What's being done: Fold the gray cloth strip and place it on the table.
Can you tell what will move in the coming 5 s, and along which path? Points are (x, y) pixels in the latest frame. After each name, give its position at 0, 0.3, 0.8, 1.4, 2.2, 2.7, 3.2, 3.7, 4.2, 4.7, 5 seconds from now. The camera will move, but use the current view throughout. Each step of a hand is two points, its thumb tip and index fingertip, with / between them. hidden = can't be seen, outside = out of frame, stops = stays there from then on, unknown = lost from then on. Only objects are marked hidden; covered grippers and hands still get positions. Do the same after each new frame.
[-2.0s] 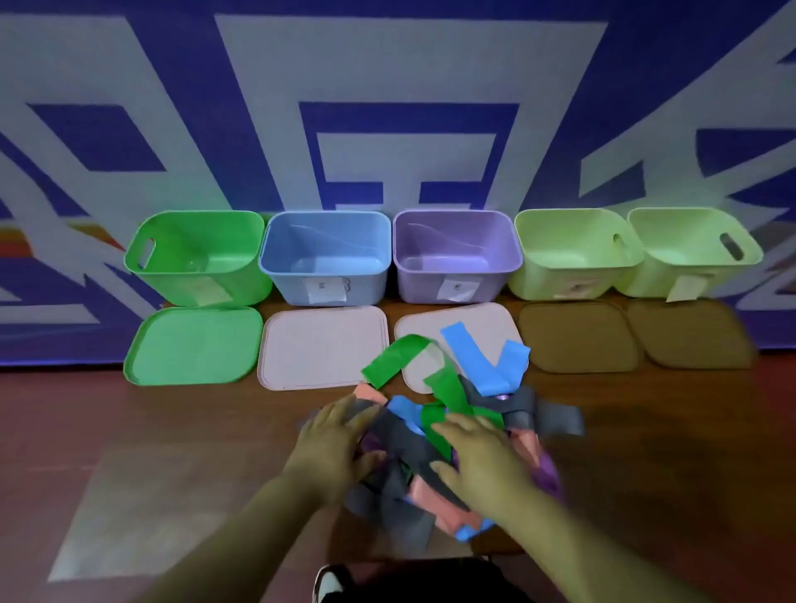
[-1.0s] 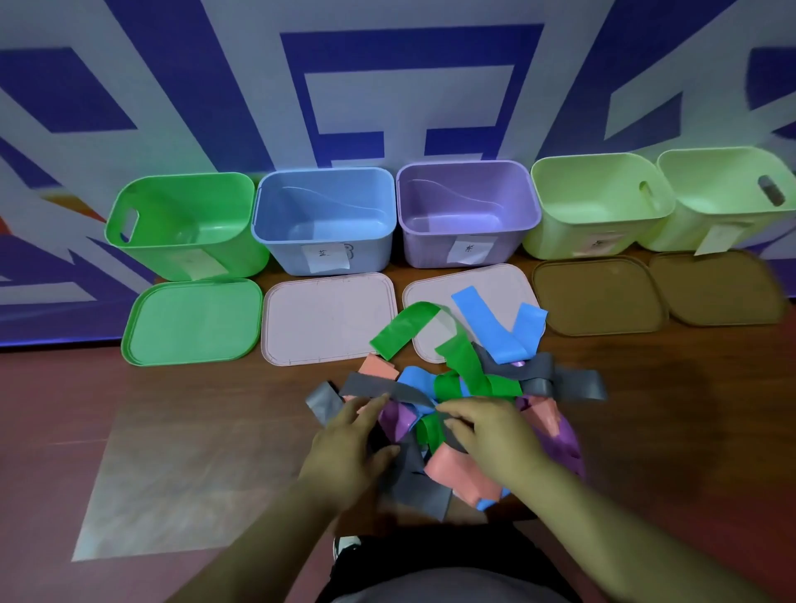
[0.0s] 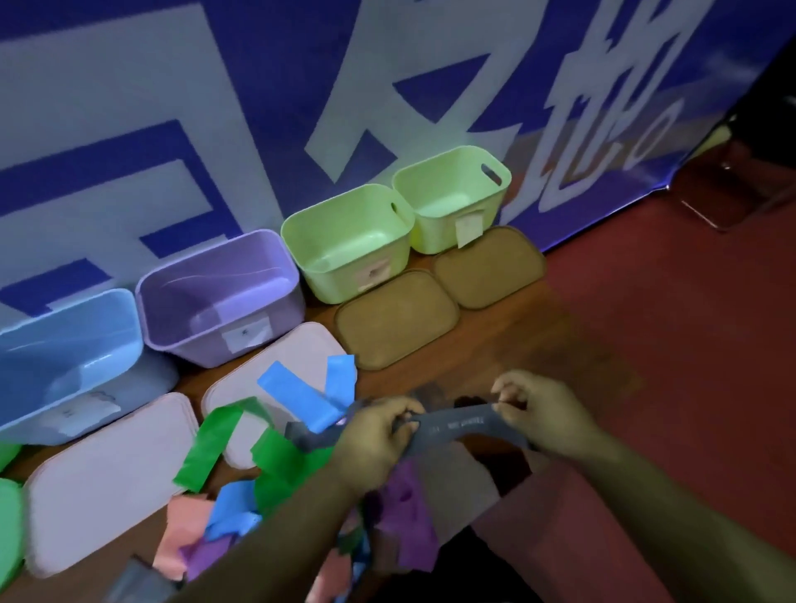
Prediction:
gray cloth strip: (460, 424) (523, 378) (506, 376) (515, 380) stops
gray cloth strip: (317, 434) (317, 434) (317, 434) (370, 419) (385, 415) (381, 410) (482, 340) (527, 363) (510, 362) stops
gray cloth strip: (139, 582) (139, 582) (139, 582) (139, 582) (139, 582) (139, 582) (139, 582) (139, 582) (139, 582) outside outside
left hand: (412, 426)/(423, 422) (479, 387)/(489, 376) (425, 416)/(418, 387) (352, 463)/(344, 421) (366, 437)/(355, 408) (353, 430)/(349, 407) (449, 359)/(448, 336) (504, 384)/(502, 358) (330, 477)/(320, 443) outside outside/(100, 602)
right hand: (502, 410)/(494, 399) (565, 370)/(563, 374) (511, 392)/(509, 375) (400, 439)/(397, 415) (424, 421)/(411, 408) (419, 401)/(405, 391) (534, 333)/(517, 319) (579, 359)/(578, 344) (402, 437)/(393, 410) outside/(208, 569) outside

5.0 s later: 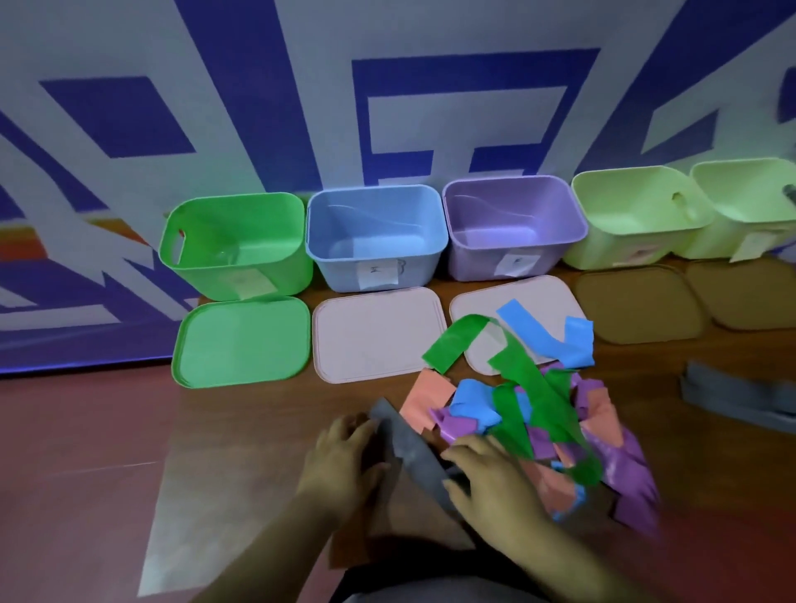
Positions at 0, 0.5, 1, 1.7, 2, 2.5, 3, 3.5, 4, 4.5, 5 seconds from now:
gray cloth strip: (413, 454) (410, 448) (445, 436) (500, 385) (606, 381) (784, 387) (784, 390) outside stops
gray cloth strip: (483, 512) (483, 512) (483, 512) (483, 512) (483, 512) (483, 512) (483, 512) (483, 512) (429, 447) (423, 454) (376, 450)
left hand: (383, 464)/(374, 419) (377, 431)/(379, 415) (358, 427)/(368, 417) (481, 395)/(484, 372) (603, 391)/(603, 356) (776, 389)/(791, 359) (757, 370)/(770, 359) (585, 411)/(573, 384) (425, 467)/(419, 427) (405, 477)/(405, 453) (348, 457)/(359, 441)
right hand: (449, 490)/(447, 467) (441, 482)/(427, 462) (451, 449)/(441, 420) (513, 384)/(514, 356) (630, 384)/(640, 355) outside outside (650, 412)/(636, 381) (494, 469)/(488, 435) (450, 456)/(440, 421) (394, 457)/(377, 411)

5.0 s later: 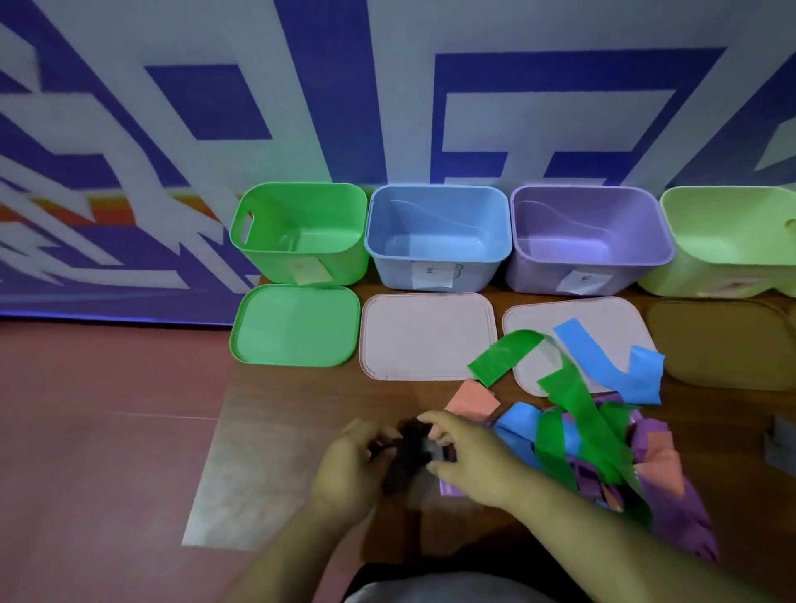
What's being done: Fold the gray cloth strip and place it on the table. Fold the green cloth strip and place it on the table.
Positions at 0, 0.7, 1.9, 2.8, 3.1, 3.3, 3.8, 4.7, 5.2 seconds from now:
gray cloth strip: (410, 453) (406, 425) outside outside stops
green cloth strip: (587, 420) (587, 420) (587, 420) (587, 420) (587, 420) (593, 429) (625, 420) (496, 412) (318, 448)
left hand: (383, 457)/(397, 445) (387, 408)/(387, 399) outside (651, 462)/(643, 421) (596, 472)/(588, 430) (585, 467)/(578, 417) (627, 450)/(638, 427) (448, 414)/(454, 421) (269, 453)/(276, 449)
right hand: (429, 465)/(417, 416) (420, 439)/(423, 408) outside (747, 481)/(727, 444) (684, 486)/(665, 454) (636, 487)/(629, 443) (693, 476)/(689, 435) (546, 406)/(541, 394) (352, 432)/(340, 422)

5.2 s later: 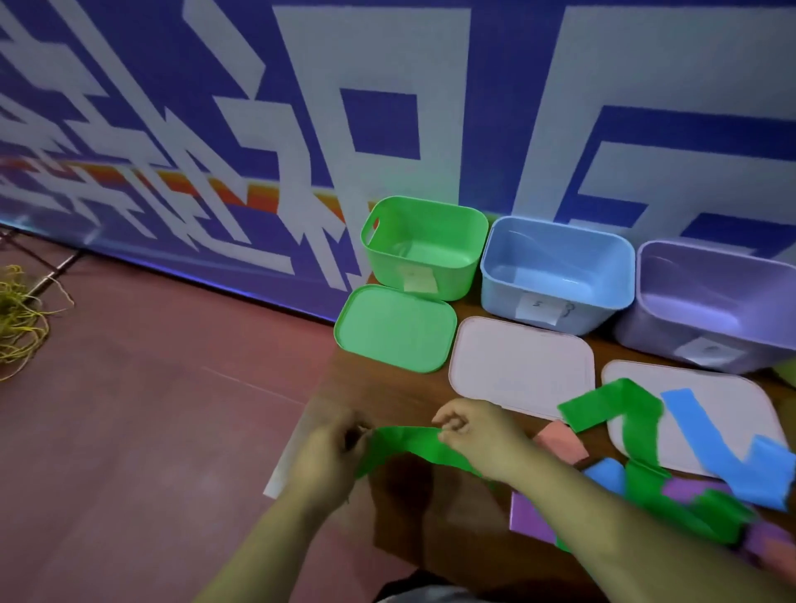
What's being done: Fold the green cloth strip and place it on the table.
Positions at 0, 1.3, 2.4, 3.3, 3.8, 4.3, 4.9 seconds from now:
green cloth strip: (715, 513) (716, 515) (684, 480) (404, 444) (416, 447) stops
left hand: (367, 433)/(374, 431) (634, 495)/(633, 457) (636, 454)/(645, 455) (398, 457)/(394, 433) (535, 501)/(534, 474) (609, 445)/(595, 419) (577, 407)/(577, 393)
right hand: (443, 437)/(433, 424) (708, 545)/(708, 507) (703, 504)/(694, 476) (493, 464)/(490, 451) (631, 541)/(630, 515) (663, 489)/(666, 466) (674, 442)/(675, 440)

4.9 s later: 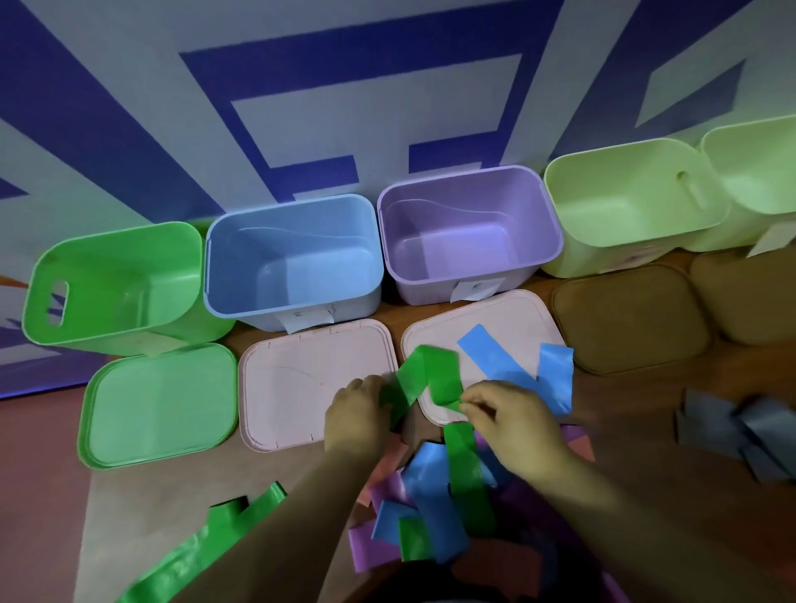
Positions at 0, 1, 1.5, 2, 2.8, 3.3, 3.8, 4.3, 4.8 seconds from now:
green cloth strip: (429, 367) (205, 520) (202, 546) (194, 563) stops
green cloth strip: (468, 479) (468, 479) (468, 479) (468, 479) (467, 482) (464, 497) (475, 487) (363, 543) (163, 596)
left hand: (382, 404)/(382, 384) (116, 589)/(115, 582) outside/(166, 587) (352, 517)/(352, 476) (425, 466)/(420, 456) (422, 478)/(421, 447) (460, 506)/(456, 467) (318, 569)/(321, 545) outside
right hand: (465, 408)/(465, 405) (280, 475)/(269, 476) (316, 518)/(314, 494) (464, 483)/(461, 464) (472, 437)/(465, 426) (470, 435)/(449, 428) (519, 417)/(500, 415) (439, 459)/(413, 469) (266, 494)/(241, 502)

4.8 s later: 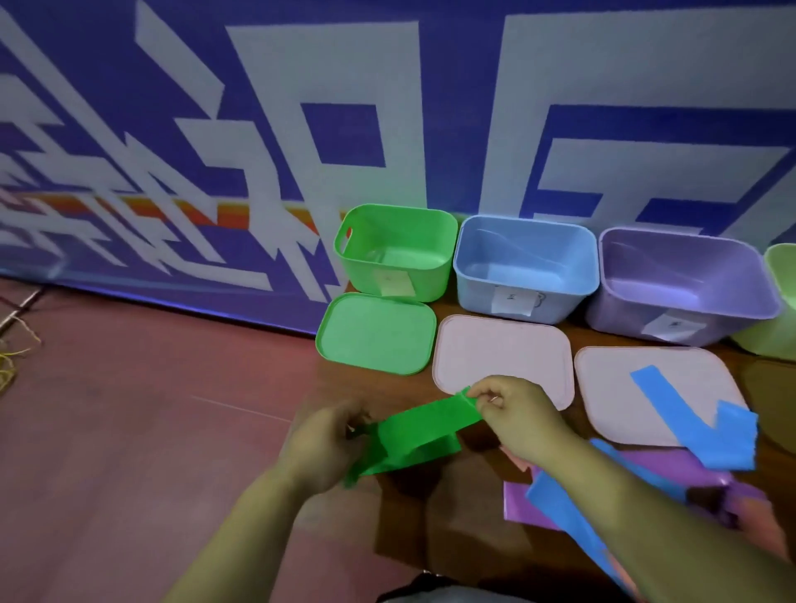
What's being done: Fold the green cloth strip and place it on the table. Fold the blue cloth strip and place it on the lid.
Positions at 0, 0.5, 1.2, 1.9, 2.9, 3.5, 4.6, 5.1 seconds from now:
green cloth strip: (417, 426) (384, 421) stops
blue cloth strip: (566, 512) (566, 512) (566, 512) (582, 506) (535, 406) (503, 333) (530, 342) (530, 342)
blue cloth strip: (641, 475) (641, 475) (641, 475) (641, 475) (641, 475) (641, 475) (615, 484) (610, 484)
left hand: (362, 439)/(370, 430) (398, 443)/(405, 417) (555, 500)/(561, 464) (546, 490)/(555, 474) (483, 367)/(490, 362) (459, 321)/(456, 306) (590, 480)/(587, 449) (580, 472)/(599, 464)
right hand: (484, 401)/(466, 398) (491, 425)/(487, 414) (629, 537)/(624, 520) (604, 531)/(599, 490) (579, 426)/(573, 414) (540, 327)/(531, 317) (650, 484)/(630, 454) (656, 471)/(634, 442)

